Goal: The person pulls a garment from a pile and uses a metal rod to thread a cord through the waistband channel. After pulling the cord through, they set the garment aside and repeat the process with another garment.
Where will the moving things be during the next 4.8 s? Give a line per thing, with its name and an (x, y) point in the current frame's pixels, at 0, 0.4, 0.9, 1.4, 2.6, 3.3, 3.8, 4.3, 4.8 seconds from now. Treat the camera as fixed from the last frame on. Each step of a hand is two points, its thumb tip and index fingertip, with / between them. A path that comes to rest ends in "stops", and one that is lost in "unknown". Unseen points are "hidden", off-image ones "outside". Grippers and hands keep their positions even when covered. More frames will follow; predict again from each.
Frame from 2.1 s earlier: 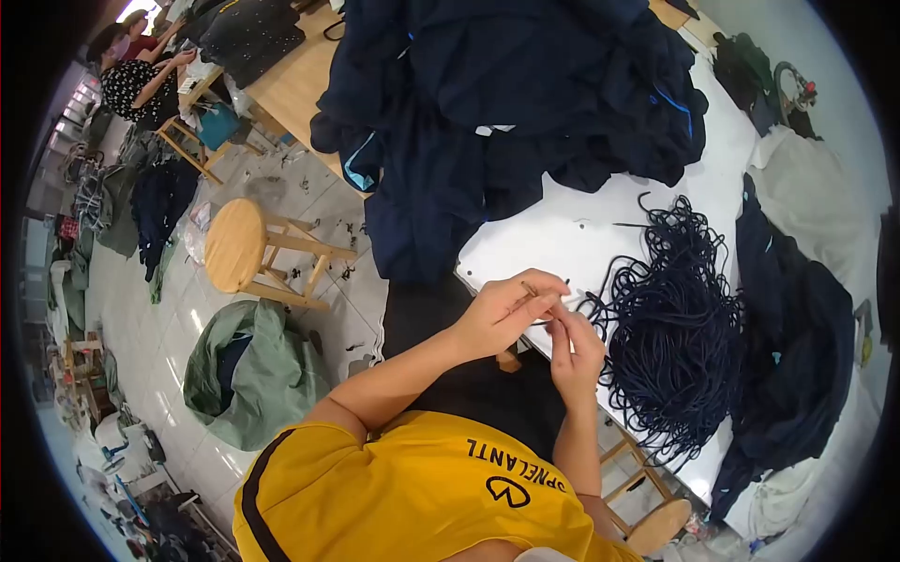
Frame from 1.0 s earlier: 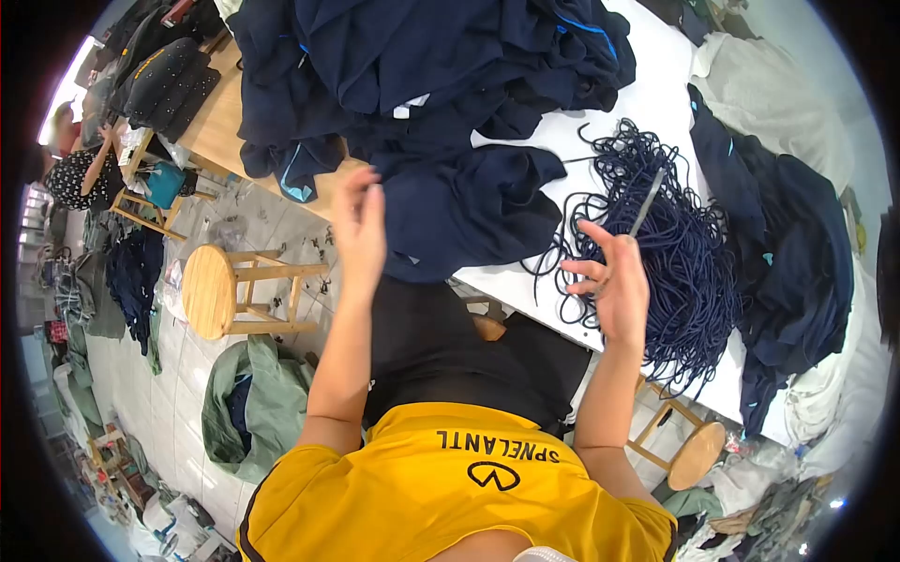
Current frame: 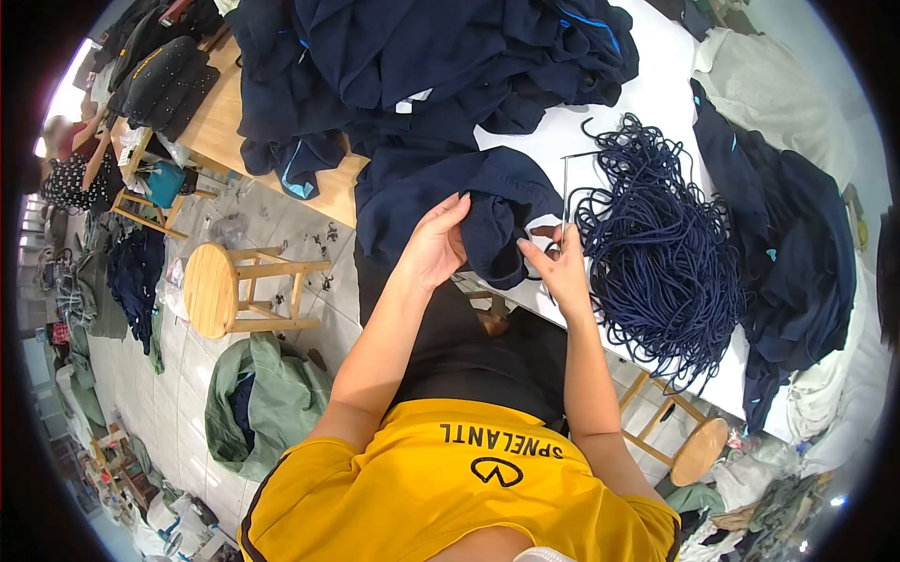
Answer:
navy shorts with light blue stripes: (453, 208) (460, 210) (452, 223) (471, 275) (452, 249) (476, 253) (452, 224) (479, 275) (477, 291)
thin metal threading rod: (565, 197) (570, 213) (583, 186) (545, 199) (561, 295) hidden hidden hidden hidden
navy drawstring cord: (540, 267) (547, 274) (530, 270) hidden hidden hidden hidden hidden (558, 241)
left hand: (464, 193)/(482, 188) (469, 197)/(485, 176) (448, 180)/(447, 61) (470, 226)/(471, 242) (527, 311)/(533, 290) (518, 311)/(508, 274) (431, 160)/(369, 119) (451, 237)/(446, 233) (481, 287)/(502, 248)
right hand: (524, 242)/(554, 242) (560, 234)/(556, 236) (540, 273)/(588, 202) (593, 248)/(568, 248) (538, 316)/(541, 216) (596, 263)/(611, 259) (611, 265)/(631, 275) (620, 254)/(625, 259) (593, 259)/(602, 271)

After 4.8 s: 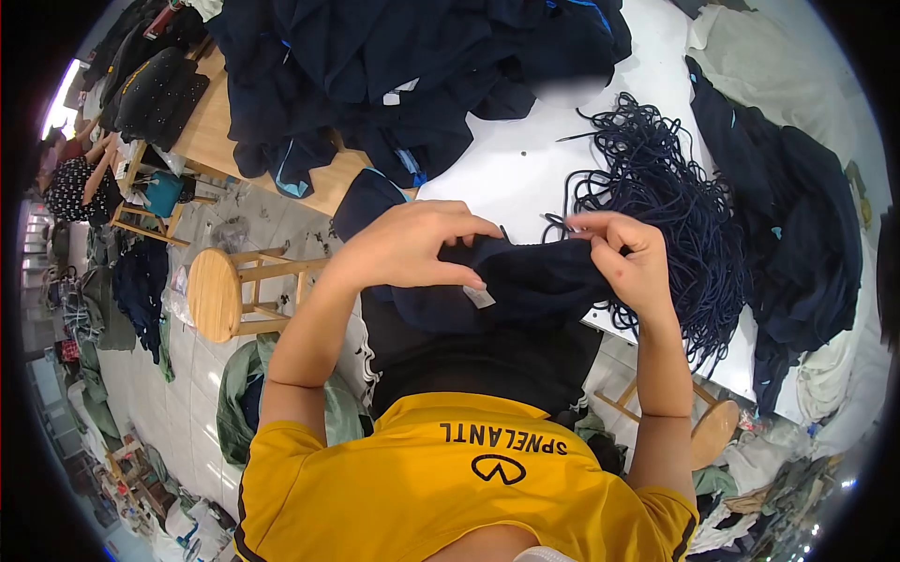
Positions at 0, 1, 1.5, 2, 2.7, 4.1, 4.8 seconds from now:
navy shorts with light blue stripes: (471, 281) (468, 269) (452, 264) (491, 269) (483, 267) (510, 244) (499, 264)
navy drawstring cord: (554, 225) (515, 241) hidden hidden hidden hidden hidden
left hand: (476, 276)/(496, 235) (509, 288)/(494, 279) (415, 208)/(419, 202) (493, 257)/(497, 239) (496, 301)/(479, 281) (516, 174)/(505, 140) (503, 311)/(494, 285)
right hand: (591, 243)/(602, 254) (600, 221)/(556, 234) (576, 269)/(580, 220) (613, 244)/(642, 253) (577, 280)/(596, 271) (635, 201)/(630, 183) (626, 257)/(654, 258)

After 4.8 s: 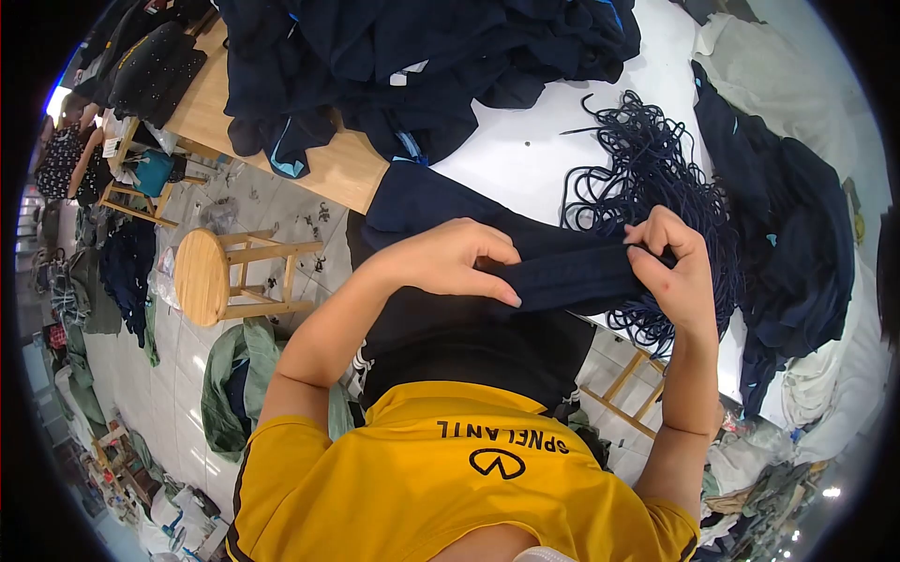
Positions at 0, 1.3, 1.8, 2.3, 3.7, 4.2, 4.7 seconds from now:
navy shorts with light blue stripes: (506, 253) (428, 141) (239, 92) (170, 169) (146, 129) (577, 94) (550, 240)
navy drawstring cord: hidden (575, 290) (547, 246) (654, 278) (710, 296) (647, 282) (610, 318)
right hand: (634, 253)/(662, 256) (585, 272)/(575, 215) (633, 183)/(642, 163) (772, 274)/(790, 277) unknown

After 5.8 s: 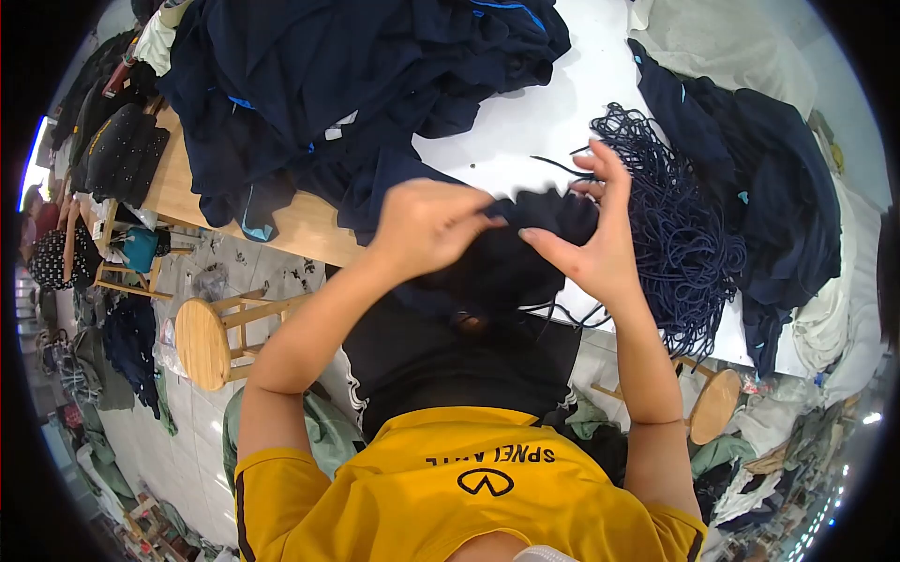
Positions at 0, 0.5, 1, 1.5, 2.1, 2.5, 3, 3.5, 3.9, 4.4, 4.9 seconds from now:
navy shorts with light blue stripes: (471, 246) (437, 207) (498, 247) (481, 248) (442, 263) (455, 238) (435, 245) (429, 246) (430, 253) (437, 252) (444, 238)
navy drawstring cord: (555, 309) (548, 213) (556, 197) hidden hidden hidden (537, 231) (531, 235) (528, 234) (537, 235) (553, 228)
left hand: (491, 223)/(488, 205) (380, 137)/(394, 123) (484, 258)/(484, 260) (500, 269)/(472, 261) (457, 185)/(481, 173) (459, 245)/(458, 202) (472, 336)/(478, 324) (447, 310)/(451, 290) (447, 325)/(460, 316) (461, 361)/(465, 337) (479, 330)/(486, 310)
right hand: (537, 228)/(593, 145) (511, 279)/(569, 202) (624, 227)/(653, 224) (578, 277)/(549, 197) (519, 294)/(589, 180) (587, 258)/(586, 236) (572, 331)/(577, 307) (564, 323)/(569, 338) (612, 336)/(605, 351) (588, 339)/(570, 332) (507, 353)/(518, 291)

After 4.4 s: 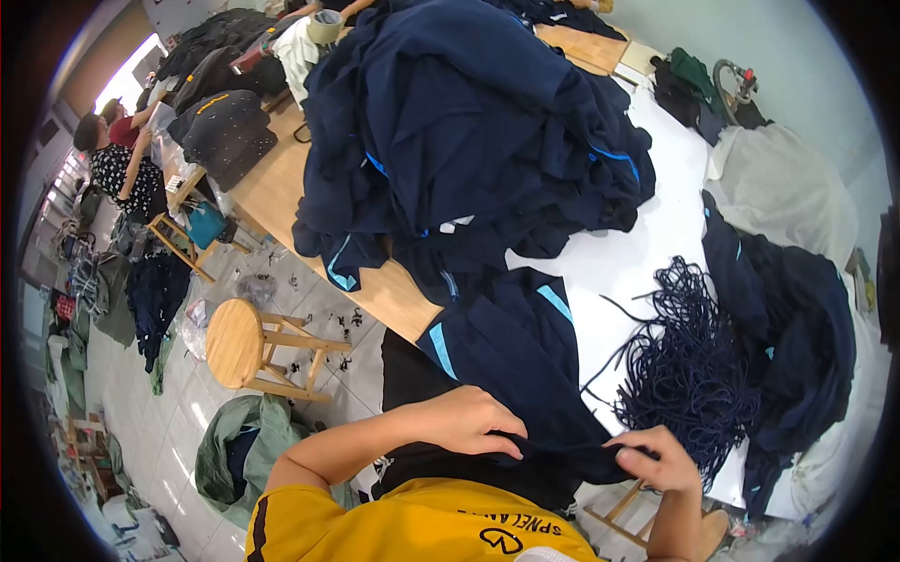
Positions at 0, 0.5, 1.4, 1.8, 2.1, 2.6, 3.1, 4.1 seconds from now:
navy shorts with light blue stripes: (520, 365) (512, 355) (516, 347) (520, 353) (517, 349) (517, 350) (529, 354) (559, 323)
thin metal threading rod: hidden hidden hidden hidden hidden (541, 411) (561, 311) (417, 240)
navy drawstring cord: (600, 372) (612, 369) (619, 360) (616, 363) (617, 363) (610, 367) (589, 343) (520, 267)
left hand: (513, 454)/(519, 436) (532, 434)/(544, 420) (541, 375)/(537, 384) (540, 393)/(538, 396) (541, 400)/(549, 394) (542, 418)/(566, 395) (575, 343)/(582, 329) (375, 220)/(372, 216)
right hand: (617, 457)/(603, 450) (550, 456)/(574, 411) (601, 393)/(605, 396) (601, 409)/(629, 417) (613, 405)/(629, 416) (601, 404)/(612, 421) (565, 376)/(598, 360) (535, 303)/(520, 263)

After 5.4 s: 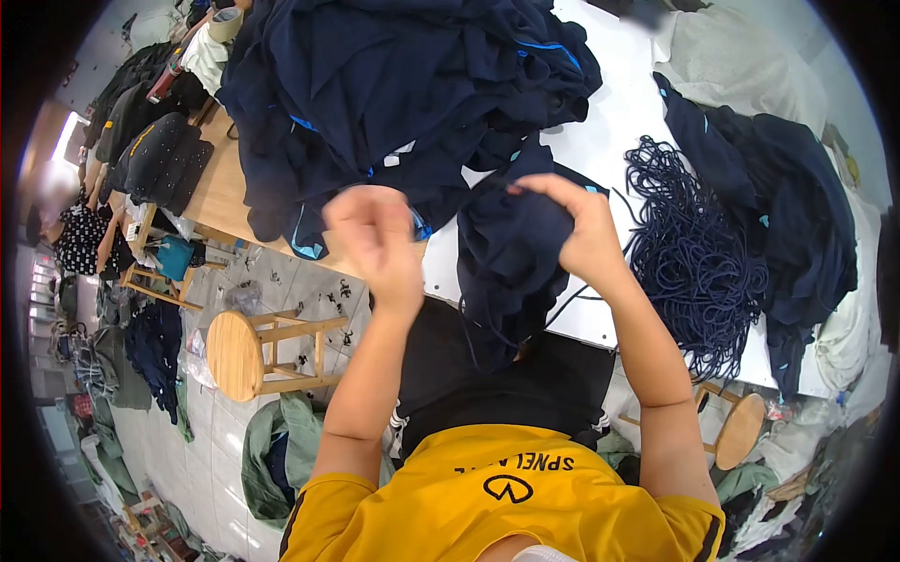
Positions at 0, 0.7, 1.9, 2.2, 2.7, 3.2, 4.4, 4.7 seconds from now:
navy shorts with light blue stripes: (513, 253) (503, 207) (810, 194) stops
thin metal threading rod: hidden (353, 203) (454, 275) (436, 280) (439, 266) (479, 300) (628, 308) (630, 295)
navy drawstring cord: (562, 309) (599, 301) hidden hidden hidden hidden hidden hidden
navy drawstring cord: hidden hidden (699, 220) (703, 235) hidden (751, 97) (636, 316) (643, 302)
left hand: (403, 199)/(380, 195) (402, 209)/(395, 182) (460, 277)/(462, 264) (442, 281)/(446, 270) (444, 271)/(450, 261) (491, 296)/(502, 289) (616, 335)/(620, 313) (629, 296)/(628, 288)
right hand: (533, 210)/(518, 185) (524, 248)/(527, 148) (697, 223)/(704, 222) (704, 230)/(711, 228) unknown

